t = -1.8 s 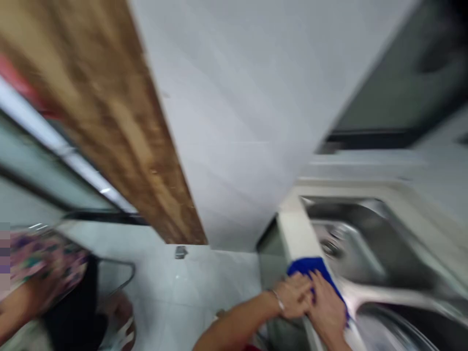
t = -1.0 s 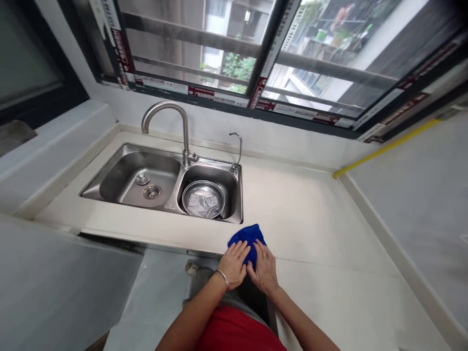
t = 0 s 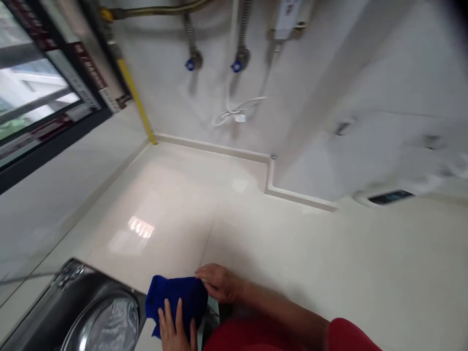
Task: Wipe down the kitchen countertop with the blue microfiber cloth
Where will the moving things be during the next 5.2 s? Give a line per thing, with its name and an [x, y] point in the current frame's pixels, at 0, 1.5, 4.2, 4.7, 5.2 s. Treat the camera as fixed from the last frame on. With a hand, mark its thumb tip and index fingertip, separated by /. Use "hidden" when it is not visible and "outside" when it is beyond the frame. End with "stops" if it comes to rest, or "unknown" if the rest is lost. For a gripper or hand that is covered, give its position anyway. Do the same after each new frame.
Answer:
blue microfiber cloth: [176, 300] [286, 227] hidden [339, 248] [384, 268]
left hand: [187, 321]/[178, 303] [283, 231]/[288, 220] unknown
right hand: [207, 289]/[194, 279] [308, 289]/[306, 274] [360, 296]/[394, 289] [310, 252]/[330, 245] [373, 272]/[391, 263]

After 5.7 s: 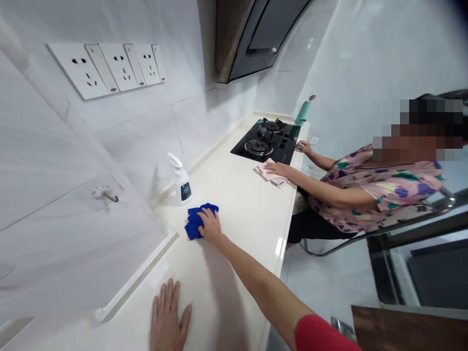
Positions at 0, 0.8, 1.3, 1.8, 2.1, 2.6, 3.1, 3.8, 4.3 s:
blue microfiber cloth: [200, 220] [215, 282] [225, 290] [203, 304] [199, 319] outside [207, 333] [222, 339] [210, 305]
left hand: [185, 306]/[177, 283] [180, 301]/[175, 279] [221, 305]/[209, 289] [182, 317]/[173, 295] [181, 323]/[169, 291] [217, 341]/[210, 311] [206, 316]/[198, 296] [221, 317]/[209, 282] [209, 346]/[213, 315]
right hand: [201, 228]/[198, 213] [215, 299]/[211, 270] [242, 295]/[232, 266] [232, 297]/[232, 285] [232, 315]/[228, 280] outside/[225, 333] [447, 300]/[435, 293] [230, 324]/[219, 297] [230, 334]/[227, 329]

